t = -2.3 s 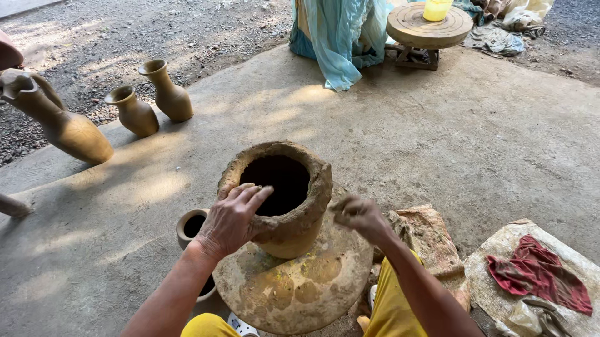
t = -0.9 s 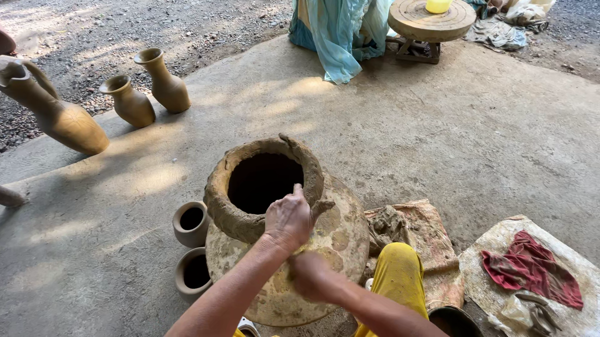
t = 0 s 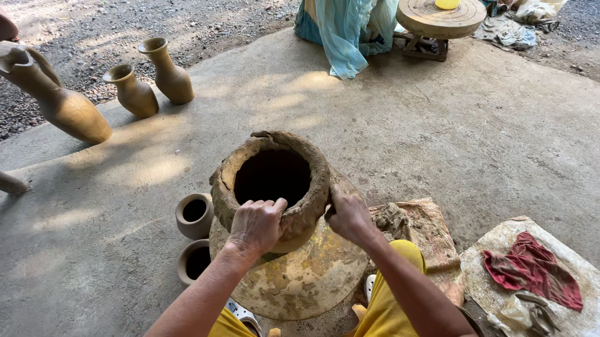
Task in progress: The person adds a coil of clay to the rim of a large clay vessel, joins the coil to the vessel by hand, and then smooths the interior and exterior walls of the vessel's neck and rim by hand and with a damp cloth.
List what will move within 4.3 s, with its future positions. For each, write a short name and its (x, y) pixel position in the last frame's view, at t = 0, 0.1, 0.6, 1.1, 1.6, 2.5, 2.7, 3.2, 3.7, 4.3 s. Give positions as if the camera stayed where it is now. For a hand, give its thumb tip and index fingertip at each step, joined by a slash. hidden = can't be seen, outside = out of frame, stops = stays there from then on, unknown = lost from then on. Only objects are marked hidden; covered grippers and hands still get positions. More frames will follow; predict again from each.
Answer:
large wet clay vessel: (270, 191) (270, 192) (272, 195) (280, 197) (276, 196) (278, 195) (279, 195) (284, 196) (286, 195) (289, 191)
lump of wet clay scraps: (330, 213) (327, 221) (316, 249) (334, 272) (341, 196) (305, 270) (285, 285) (355, 200) (340, 228) (318, 256)
left hand: (275, 215)/(280, 209) (288, 215)/(285, 210) (303, 206)/(302, 208) (301, 213)/(293, 175) (282, 209)/(282, 197) (300, 204)/(306, 181) (301, 200)/(309, 169) (275, 207)/(274, 199) (287, 207)/(283, 204) (296, 202)/(298, 205)
right hand: (337, 210)/(335, 193) (334, 220)/(335, 199) (314, 245)/(320, 230) (331, 265)/(317, 267) (342, 195)/(340, 177) (305, 260)/(314, 233) (289, 286)/(284, 266) (347, 202)/(360, 198) (344, 230)/(350, 202) (319, 253)/(330, 228)

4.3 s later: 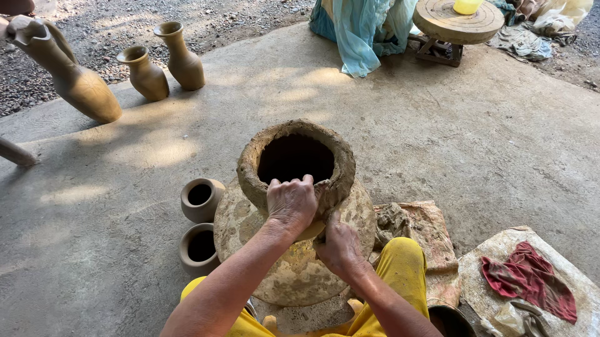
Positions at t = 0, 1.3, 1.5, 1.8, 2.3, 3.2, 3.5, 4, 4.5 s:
large wet clay vessel: (296, 178) (297, 172) (288, 170) (300, 176) (306, 173) (311, 182) (303, 171) (304, 169) (303, 175)
clay-stained round pottery wheel: (295, 234) (303, 229) (303, 229) (303, 229) (303, 229) (309, 234) (296, 221) (296, 222) (297, 226)
lump of wet clay scraps: (320, 242) (555, 227) (440, 203) hidden hidden hidden hidden hidden hidden
left hand: (304, 188)/(305, 191) (250, 170)/(243, 159) (236, 169)/(226, 167) (215, 165)/(213, 157) (255, 156)/(243, 145) (231, 167)/(219, 145) (330, 230)/(258, 186) (318, 226)/(244, 180) (225, 169)/(229, 142)
right hand: (321, 240)/(333, 217) (558, 230)/(557, 217) (439, 196)/(451, 190) (401, 154)/(383, 138) (356, 144)/(355, 137) (348, 135)/(339, 130) (282, 173)/(276, 165) (272, 188)/(275, 188) (305, 176)/(300, 166)

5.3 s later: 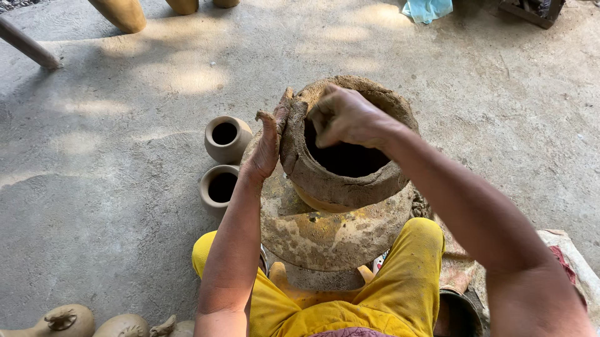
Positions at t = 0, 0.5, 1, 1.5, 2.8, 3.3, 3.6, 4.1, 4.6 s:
large wet clay vessel: (348, 143) (349, 142) (350, 142) (349, 146) (349, 146) (331, 150) (336, 148) (335, 152) (324, 152)
left hand: (265, 113)/(275, 110) (256, 109)/(297, 107) (234, 101)/(282, 92) (248, 94)/(285, 82) (349, 123)/(357, 53) (344, 98)/(346, 87) (350, 112)/(339, 73) (358, 99)/(373, 37) (350, 92)/(355, 75)
right hand: (323, 145)/(327, 134) (296, 158)/(293, 153) (300, 160)/(286, 158) (308, 227)/(315, 201) (385, 217)/(402, 199) (365, 243)/(379, 211) (360, 256)/(374, 223) (337, 279)/(347, 252) (357, 243)/(359, 218)

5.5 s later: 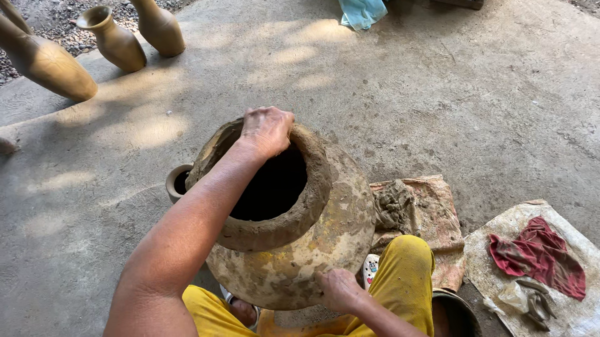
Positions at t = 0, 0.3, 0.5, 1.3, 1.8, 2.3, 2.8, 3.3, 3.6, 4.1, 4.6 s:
large wet clay vessel: (262, 183) (263, 182) (259, 180) (260, 180) (260, 178) (267, 176) (266, 173) (266, 175) (271, 174) (273, 172) (278, 174)
left hand: (279, 135)/(285, 127) (287, 115)/(295, 98) (282, 143)/(289, 119) (281, 128)/(296, 122) (283, 144)/(292, 112) (303, 144)/(305, 77) (296, 123)/(313, 99) (292, 125)/(296, 122) (298, 127)/(301, 95) (299, 121)/(314, 100) (301, 119)/(309, 118)
right hand: (326, 289)/(322, 277) (313, 294)/(316, 279) (331, 263)/(335, 244) (330, 276)/(335, 270) (314, 300)/(322, 284) (318, 286)/(322, 271) (337, 261)/(345, 243) (325, 289)/(331, 275) (338, 259)/(340, 239) (339, 257)/(340, 255) (320, 290)/(324, 280)

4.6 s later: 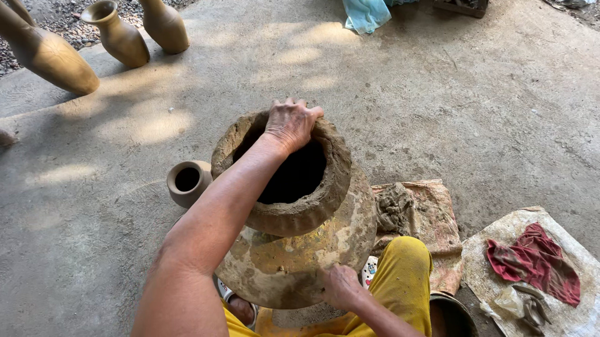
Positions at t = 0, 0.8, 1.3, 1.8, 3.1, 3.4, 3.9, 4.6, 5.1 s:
large wet clay vessel: (281, 173) (282, 174) (281, 178) (279, 178) (274, 182) (274, 182) (278, 181) (294, 174) (288, 175)
left hand: (305, 119)/(313, 119) (312, 127)/(323, 116) (304, 131)/(310, 123) (305, 141)/(318, 118) (302, 138)/(309, 125) (303, 140)/(339, 97) (296, 149)/(284, 83) (241, 204)/(222, 190) (221, 191)/(209, 177)
right hand: (321, 290)/(324, 281) (339, 272)/(338, 262) (307, 307)/(319, 284) (345, 253)/(341, 244) (333, 254)/(342, 239) (329, 267)/(339, 254) (339, 299)/(317, 278) (231, 152)/(250, 157) (233, 176)/(243, 174)

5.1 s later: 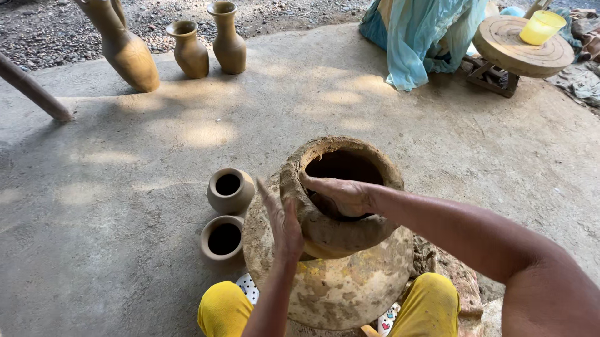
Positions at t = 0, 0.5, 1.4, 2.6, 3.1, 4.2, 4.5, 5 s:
large wet clay vessel: (341, 196) (342, 189) (344, 189) (348, 189) (350, 190) (355, 196) (354, 196) (357, 203)
left hand: (287, 196)/(269, 182) (325, 219)/(285, 201) (331, 223)/(291, 204) (318, 210)/(286, 186) (334, 223)/(298, 203) (319, 210)/(290, 187) (325, 227)/(294, 204) (305, 208)/(298, 190)
right hand: (305, 184)/(298, 187) (293, 168)/(302, 174) (297, 168)/(318, 163) (308, 182)/(317, 171) (309, 168)/(322, 162) (312, 213)/(305, 166) (302, 197)/(297, 152) (314, 213)/(298, 179)

